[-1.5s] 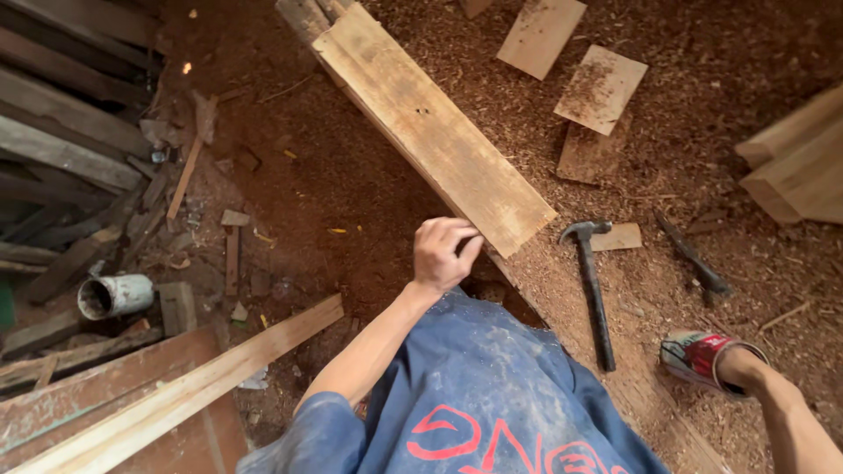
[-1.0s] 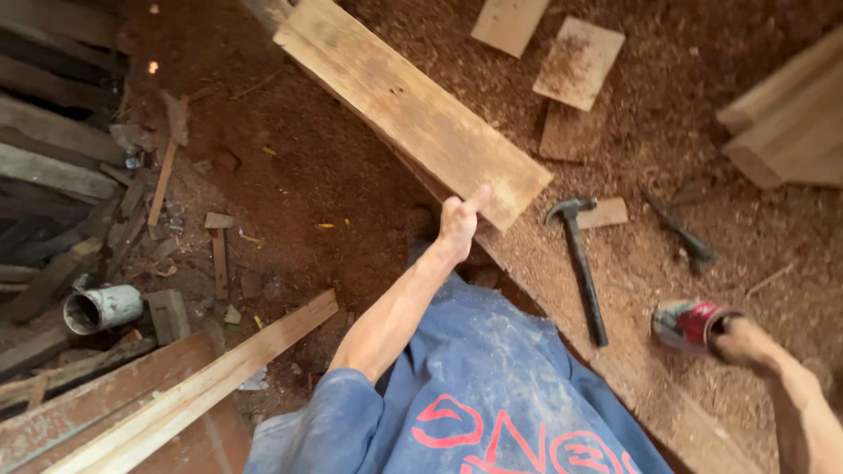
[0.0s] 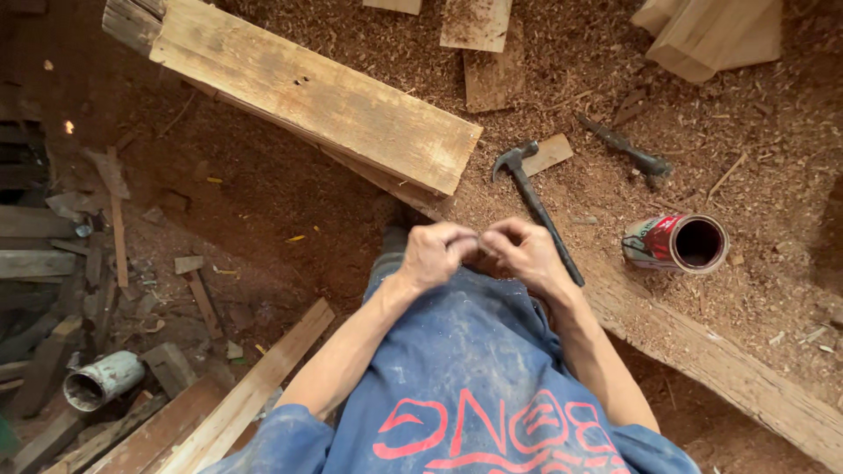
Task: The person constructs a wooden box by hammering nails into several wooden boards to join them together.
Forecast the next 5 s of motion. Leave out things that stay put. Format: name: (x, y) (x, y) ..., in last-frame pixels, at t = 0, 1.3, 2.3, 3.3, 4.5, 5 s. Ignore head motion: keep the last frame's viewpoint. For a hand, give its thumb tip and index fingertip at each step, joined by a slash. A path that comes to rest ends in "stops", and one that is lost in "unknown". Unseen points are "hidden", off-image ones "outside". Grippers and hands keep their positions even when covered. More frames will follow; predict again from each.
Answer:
long wooden box: (314, 99) (314, 99) (298, 89) (298, 87) (359, 146) (311, 131)
claw hammer: (533, 204) (517, 213) (482, 212) (541, 179) (546, 306) (541, 272)
small metal nail: (477, 238) (452, 180) (463, 165) hidden hidden hidden
left hand: (472, 235)/(473, 229) (452, 184)/(454, 175) (428, 134)/(423, 97) (425, 132)/(421, 93) (380, 127)/(404, 90) (306, 152)/(246, 150)
right hand: (493, 238)/(493, 236) (509, 239)/(510, 211) (496, 232)/(495, 214) (512, 191)/(518, 165) (538, 307)/(532, 305) (530, 277)/(549, 271)

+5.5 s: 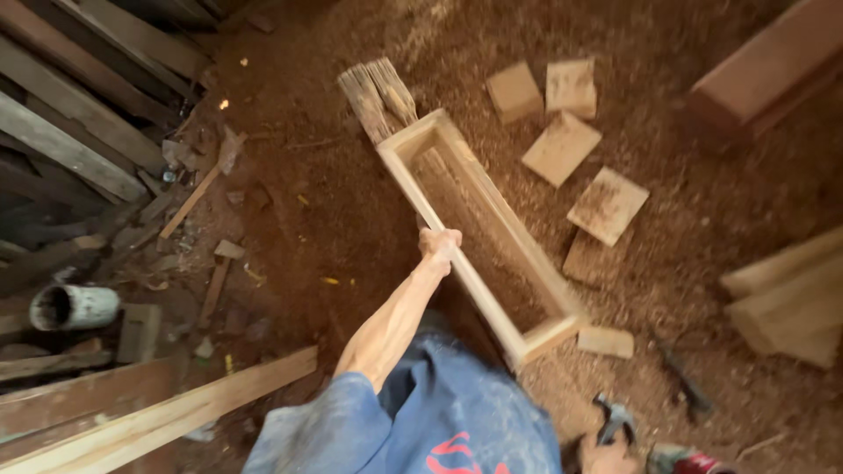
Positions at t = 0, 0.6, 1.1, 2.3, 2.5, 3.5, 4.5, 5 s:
long wooden box: (481, 237) (536, 270) (583, 336) (582, 351) (584, 348) (574, 253) (493, 236) (484, 239)
claw hammer: (610, 437) outside outside outside outside (616, 448) stops
left hand: (458, 236)/(449, 233) (525, 246)/(549, 241) (554, 325)/(562, 302) (588, 386)/(594, 386) (586, 383)/(596, 383) (508, 264)/(525, 257) (573, 335)/(569, 321) (537, 286)/(517, 287)
right hand: (597, 408)/(626, 406) outside/(662, 471) outside outside outside (614, 398)/(602, 393) outside outside

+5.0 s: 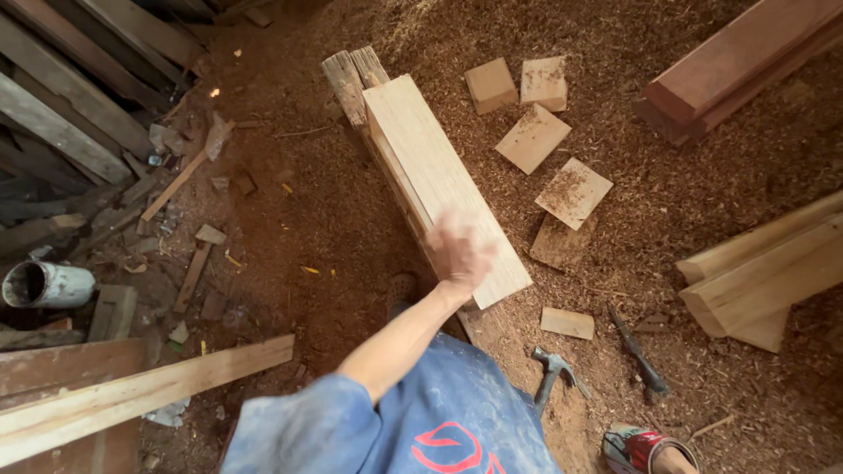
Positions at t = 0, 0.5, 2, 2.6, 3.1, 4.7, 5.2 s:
long wooden box: (444, 188) (452, 185) (545, 206) (545, 206) (545, 206) (439, 178) (485, 188)
claw hammer: (547, 386) (547, 386) (569, 447) (536, 463) (622, 382) (602, 379) (602, 379)
small metal nail: hidden hidden (542, 321) (550, 337) (573, 345) hidden hidden
left hand: (498, 242)/(479, 243) (477, 236)/(461, 249) (543, 329)/(543, 324) (548, 342)/(551, 337) (576, 354)/(574, 349) (475, 245)/(464, 256) (598, 363)/(599, 343)
right hand: (648, 446)/(647, 435) (676, 457)/(669, 434) (579, 424)/(596, 430) (549, 434)/(565, 435) (592, 386)/(602, 379) outside/(646, 470) (646, 390)/(634, 388)

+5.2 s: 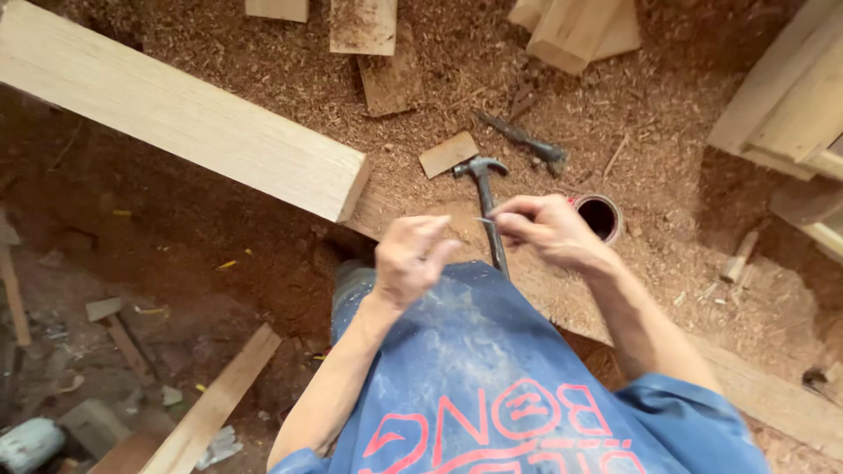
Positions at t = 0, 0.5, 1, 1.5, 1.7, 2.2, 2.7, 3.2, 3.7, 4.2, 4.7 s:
long wooden box: (171, 112) (171, 112) (171, 112) (171, 112) (171, 112) (171, 112) (209, 164) (220, 168) (217, 158) (217, 153) (219, 149)
claw hammer: (489, 213) (489, 213) (507, 211) (464, 203) (427, 215) (433, 208) (434, 206) (422, 223) (422, 212) (462, 132) (507, 165)
small metal nail: (485, 220) (456, 245) (344, 186) (351, 188) (352, 193) (354, 195) (349, 218) stops
left hand: (448, 237)/(437, 220) (440, 249)/(444, 244) (355, 186)/(357, 182) (357, 185)/(362, 183) (359, 189)/(360, 185) (357, 191)/(360, 190) (380, 211)/(333, 165) (378, 216)/(338, 167) (376, 217)/(337, 167) (376, 209)/(335, 165) (375, 210)/(333, 165)
right hand: (505, 222)/(498, 224) (463, 241)/(468, 250) (505, 227)/(514, 224) (453, 208)/(453, 193) (420, 214)/(412, 184) (423, 210)/(408, 191) (434, 216)/(420, 188) (398, 238)/(401, 241) (397, 214)/(401, 211) (428, 190)/(432, 192) (419, 219)/(412, 203)

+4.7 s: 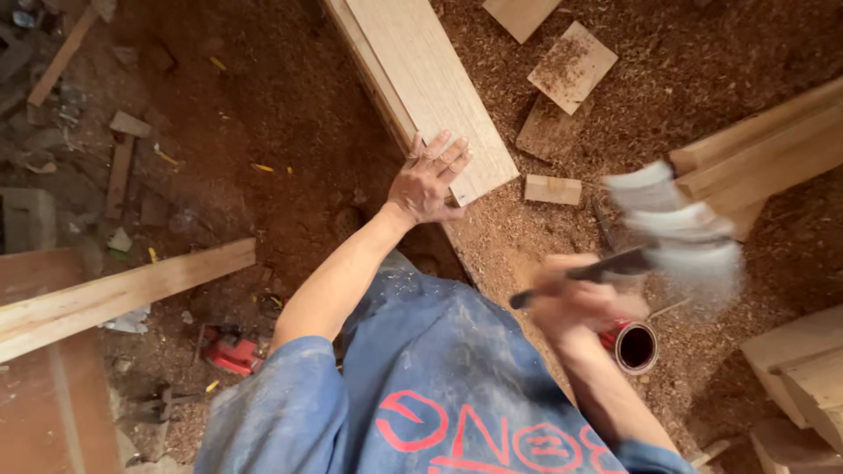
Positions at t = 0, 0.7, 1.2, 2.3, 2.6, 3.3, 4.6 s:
long wooden box: (421, 86) (419, 78) (406, 63) (444, 83) (445, 76) (455, 83) (455, 83)
claw hammer: (626, 263) (555, 245) (528, 286) (528, 286) (528, 286) (528, 286) (582, 266)
left hand: (470, 214)/(468, 155) (471, 215)/(469, 153) (454, 179)/(448, 177) (439, 177)/(423, 169) (429, 176)/(418, 173) (528, 302)/(527, 286) (511, 195)/(508, 197)
right hand: (524, 255)/(527, 238) (548, 254)/(565, 229) (634, 324)/(637, 327) (576, 360)/(587, 354) (610, 362)/(610, 355) (600, 334)/(594, 330) (579, 267)/(585, 241)

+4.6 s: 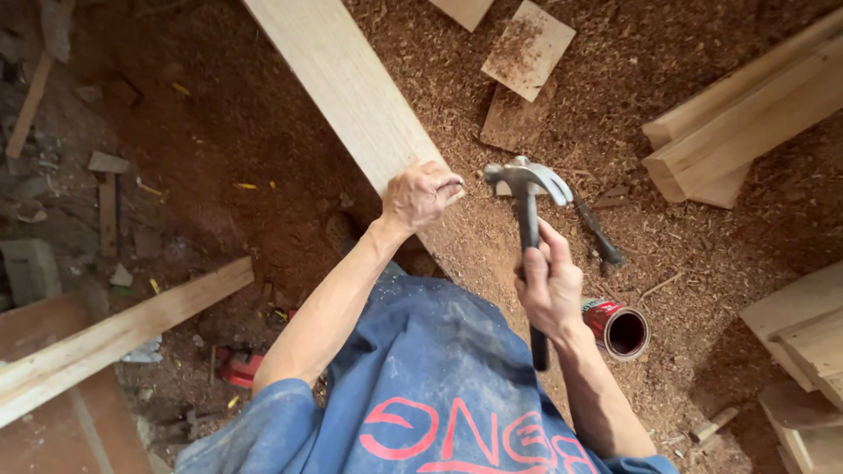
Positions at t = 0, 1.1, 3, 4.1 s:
long wooden box: (349, 99) (332, 88) (352, 61) (413, 158)
claw hammer: (531, 250) (520, 246) (487, 224) (461, 323)
left hand: (459, 185)/(457, 188) (433, 158)/(430, 148) (440, 148)/(444, 132) (482, 207)/(440, 179)
right hand: (529, 251)/(534, 222) (527, 229)/(531, 208) (487, 243)/(484, 254) (489, 348)/(471, 316)

